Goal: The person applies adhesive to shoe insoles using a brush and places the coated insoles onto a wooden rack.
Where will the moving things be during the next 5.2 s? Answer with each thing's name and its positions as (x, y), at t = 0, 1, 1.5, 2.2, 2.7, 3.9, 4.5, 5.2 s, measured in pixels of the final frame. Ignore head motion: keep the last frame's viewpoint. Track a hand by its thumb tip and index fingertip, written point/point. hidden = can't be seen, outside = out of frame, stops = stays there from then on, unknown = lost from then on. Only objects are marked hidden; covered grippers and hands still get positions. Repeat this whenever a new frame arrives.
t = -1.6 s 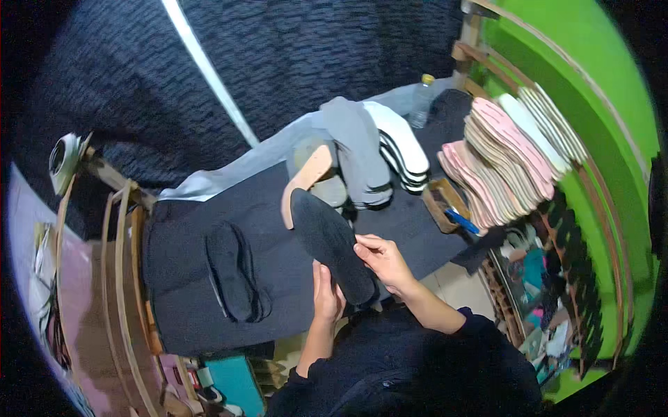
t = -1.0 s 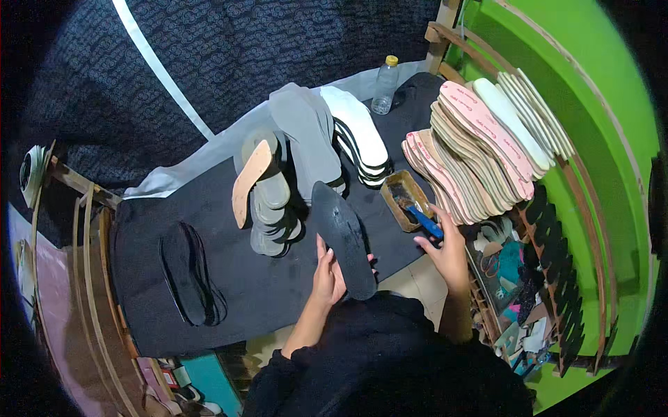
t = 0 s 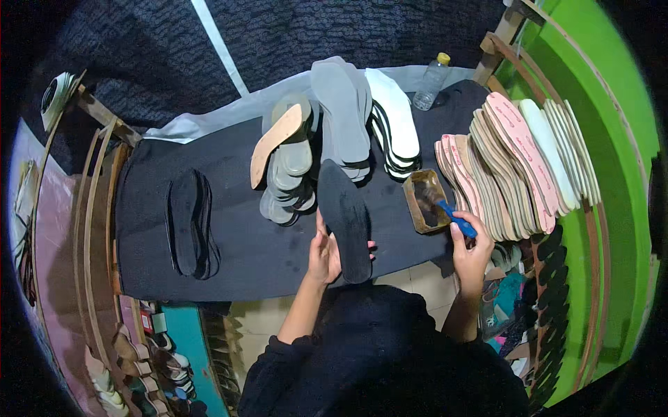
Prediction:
blue-handled glue brush: (455, 218) (360, 251) (352, 224) (364, 250) (371, 290) (374, 294) (388, 275) (380, 257)
right hand: (456, 225)/(459, 216) (365, 270)/(365, 255) (359, 246)/(357, 231) (372, 272)/(369, 259) (391, 312)/(373, 298) (384, 317)/(375, 304) (382, 306)/(392, 287) (380, 276)/(386, 263)

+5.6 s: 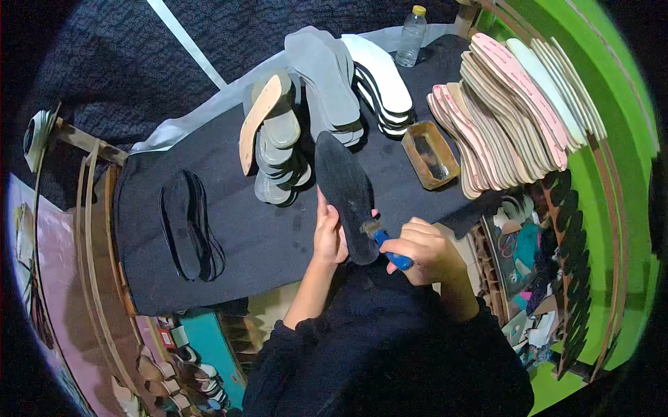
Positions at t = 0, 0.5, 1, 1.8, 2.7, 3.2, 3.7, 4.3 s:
blue-handled glue brush: (386, 244) (381, 189) (388, 210) (392, 205) (375, 169) (369, 199) (372, 193) (371, 189)
left hand: (329, 204)/(325, 179) (328, 202)/(322, 179) (333, 203)/(324, 181) (333, 204)/(324, 180) (343, 208)/(336, 182) stops
right hand: (385, 266)/(387, 252) (385, 210)/(386, 192) (388, 226)/(391, 209) (396, 225)/(394, 207) (381, 196)/(378, 174) (373, 220)/(372, 200) (372, 214)/(374, 191) (373, 215)/(372, 194)

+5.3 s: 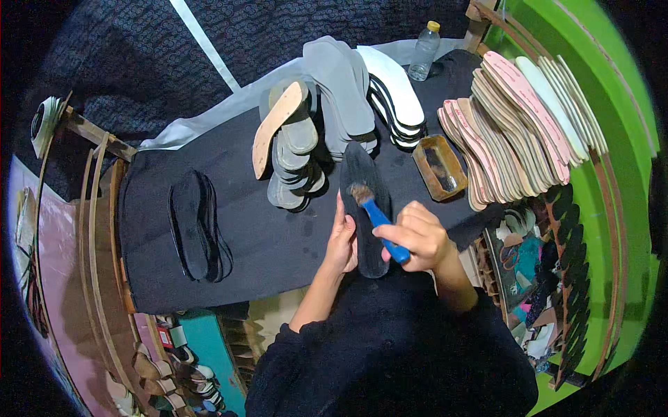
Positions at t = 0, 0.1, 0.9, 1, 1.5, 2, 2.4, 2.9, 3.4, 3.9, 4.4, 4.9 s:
black shoe insole: (367, 208) (367, 207) (363, 210) (363, 208) (366, 207) (368, 211) (368, 212) (370, 212) (368, 211) (357, 208) (355, 207) (351, 205)
blue-handled glue brush: (379, 221) (382, 235) (369, 214) (373, 228) (377, 229) (379, 210) (381, 216) (381, 213) (381, 221) (377, 230) (374, 239) (373, 245)
left hand: (349, 214)/(341, 189) (347, 215)/(340, 190) (345, 216)/(341, 190) (344, 214)/(337, 190) (344, 215)/(340, 191) (350, 214)/(344, 192) (349, 217)/(346, 192) (354, 223)/(350, 190) (350, 222)/(350, 190) (336, 216)/(335, 191) stops
right hand: (382, 249)/(382, 231) (384, 258)/(384, 241) (372, 241)/(372, 221) (377, 259)/(374, 239) (382, 256)/(379, 236) (380, 246)/(380, 227) (379, 250)/(380, 228) (383, 245)/(385, 223) (387, 252)/(386, 233) (383, 259)/(381, 244) (392, 262)/(378, 256) (388, 269)/(380, 264)

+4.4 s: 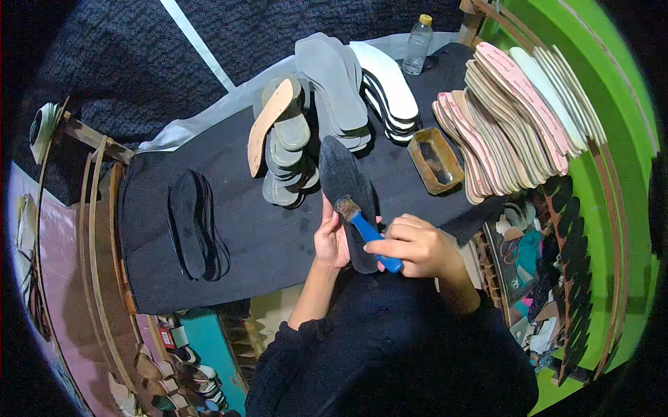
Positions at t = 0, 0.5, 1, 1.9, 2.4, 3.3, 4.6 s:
blue-handled glue brush: (367, 234) (367, 240) (371, 237) (373, 246) (379, 265) (371, 266) (450, 174)
right hand: (387, 257)/(372, 251) (383, 264)/(374, 258) (382, 263)/(377, 247) (385, 270)/(378, 260) (388, 283)/(382, 270) (388, 288)/(379, 281) (451, 179)/(453, 169)

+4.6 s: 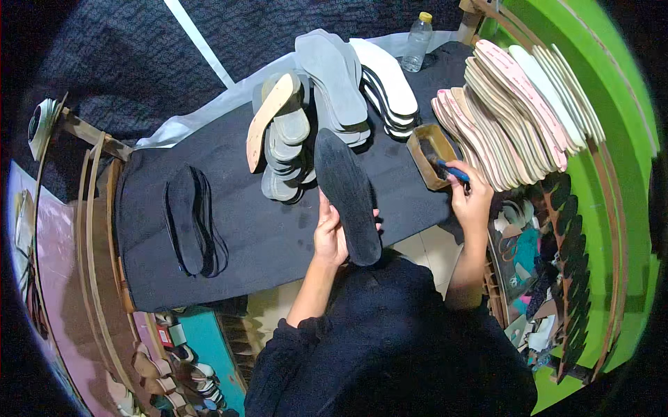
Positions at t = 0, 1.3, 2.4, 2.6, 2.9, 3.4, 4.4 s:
blue-handled glue brush: (450, 170) (417, 229) (393, 250) (396, 260) (394, 247) (393, 267) (403, 251)
right hand: (451, 174)/(453, 165) (418, 255)/(425, 233) (400, 278)/(399, 258) (403, 280)/(398, 264) (401, 276)/(399, 258) (406, 284)/(398, 272) (409, 272)/(409, 255)

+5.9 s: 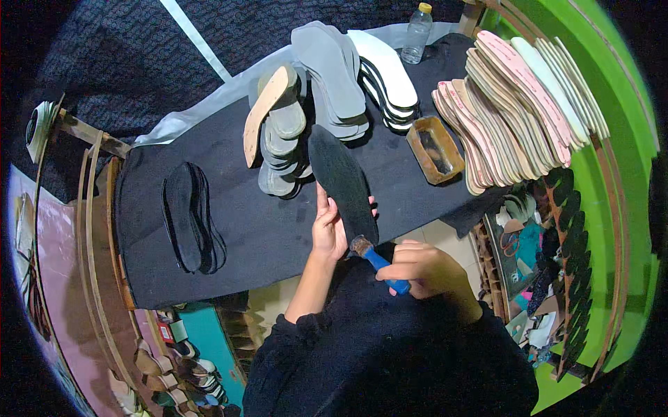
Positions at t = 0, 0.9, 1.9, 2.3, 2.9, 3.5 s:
black shoe insole: hidden (341, 188) (341, 190) (347, 190) (362, 193) (363, 194)
blue-handled glue brush: (380, 265) (379, 265) (405, 258) (412, 236) (394, 170) (398, 158)
right hand: (394, 284)/(384, 278) (391, 286)/(383, 278) (419, 275)/(407, 263) (417, 264)/(419, 245) (397, 198)/(397, 177) (410, 182)/(402, 159)

